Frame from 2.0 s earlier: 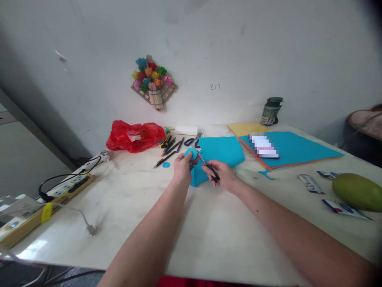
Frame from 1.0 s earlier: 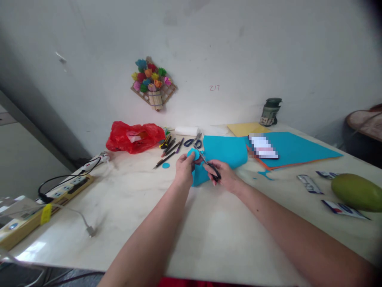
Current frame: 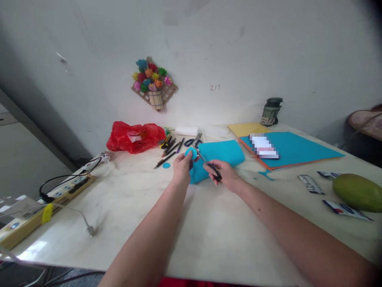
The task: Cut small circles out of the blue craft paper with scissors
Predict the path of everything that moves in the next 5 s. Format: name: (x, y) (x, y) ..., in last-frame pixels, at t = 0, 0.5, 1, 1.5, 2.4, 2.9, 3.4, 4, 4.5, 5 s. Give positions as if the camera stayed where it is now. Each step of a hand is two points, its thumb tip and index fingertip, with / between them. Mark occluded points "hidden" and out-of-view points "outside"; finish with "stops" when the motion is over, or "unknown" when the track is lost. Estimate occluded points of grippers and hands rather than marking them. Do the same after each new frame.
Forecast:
black-handled scissors: (209, 166) (216, 157) (223, 147) (219, 153) (212, 162) stops
blue craft paper sheet: (217, 156) (212, 160) (212, 150) (209, 153) stops
blue paper circle: (191, 155) (196, 150) (203, 158) (196, 156) stops
left hand: (194, 151)/(191, 156) (197, 148)/(196, 151) (204, 155)/(201, 159) (199, 153)/(197, 157) (200, 153)/(196, 156) stops
right hand: (203, 167)/(204, 167) (214, 156)/(213, 164) (217, 152)/(216, 146) (214, 157)/(215, 155) (211, 169)/(208, 167) (210, 169)/(208, 168) (209, 169)/(208, 169) stops

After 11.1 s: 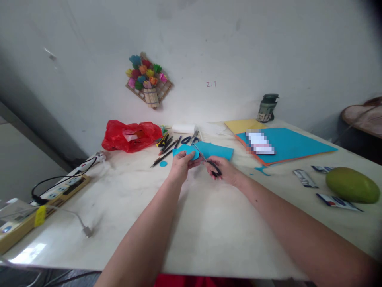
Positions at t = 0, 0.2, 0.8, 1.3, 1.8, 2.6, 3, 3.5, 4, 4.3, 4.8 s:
black-handled scissors: (207, 160) (207, 160) (212, 153) (217, 149) (214, 151) (212, 151) (213, 150) (215, 150) (211, 156) stops
blue paper circle: (193, 154) (193, 154) (199, 156) (206, 157) (203, 159) (205, 163) (205, 162) (206, 161) (198, 155) stops
left hand: (196, 152)/(194, 155) (196, 151)/(194, 154) (196, 151)/(193, 153) (201, 153)/(204, 158) (202, 156)/(200, 160) (206, 158)/(203, 161) (207, 158)/(203, 161) (207, 158)/(207, 159) (200, 153)/(197, 155) stops
right hand: (204, 165)/(206, 167) (203, 166)/(205, 166) (206, 163)/(208, 156) (209, 158)/(212, 150) (207, 160)/(210, 152) (208, 160)/(210, 151) (209, 159)/(211, 151) (210, 157)/(212, 150) (205, 160)/(208, 157) (207, 161)/(206, 161) (206, 164)/(206, 163)

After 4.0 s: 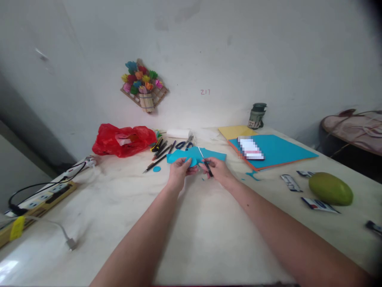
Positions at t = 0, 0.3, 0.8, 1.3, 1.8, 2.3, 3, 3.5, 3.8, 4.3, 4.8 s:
right hand: (198, 165)/(201, 162) (201, 166)/(200, 167) (199, 169)/(200, 169) (204, 168)/(205, 173) (203, 169)/(203, 172) (202, 171)/(202, 172) (201, 172)/(201, 173) (200, 172)/(200, 173) (200, 173)/(200, 173) stops

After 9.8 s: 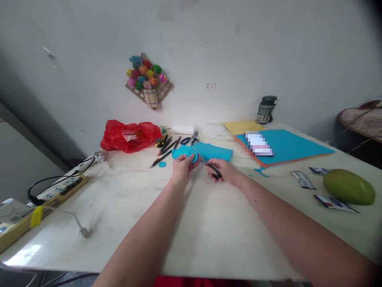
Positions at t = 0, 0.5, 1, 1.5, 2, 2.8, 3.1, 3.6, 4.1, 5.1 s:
black-handled scissors: (208, 163) (207, 162) (206, 163) (207, 163) (211, 157) (212, 154) (210, 157) (210, 159) (210, 161) (207, 162)
blue paper circle: (192, 157) (193, 157) (193, 157) (190, 155) (200, 163) (202, 162) (198, 159) stops
left hand: (197, 154)/(191, 157) (197, 154)/(190, 158) (197, 155)/(190, 158) (193, 153)/(190, 156) (200, 160)/(198, 163) (206, 161)/(201, 164) (201, 156)/(198, 160) (197, 154)/(195, 157) (196, 153)/(193, 156) (200, 155)/(195, 158)
right hand: (203, 169)/(206, 169) (204, 169)/(205, 169) (206, 168)/(205, 169) (204, 167)/(207, 170) (206, 167)/(206, 159) (207, 163)/(209, 154) (206, 165)/(206, 160) (207, 162)/(208, 167) (207, 163)/(207, 169) (203, 166)/(205, 169)

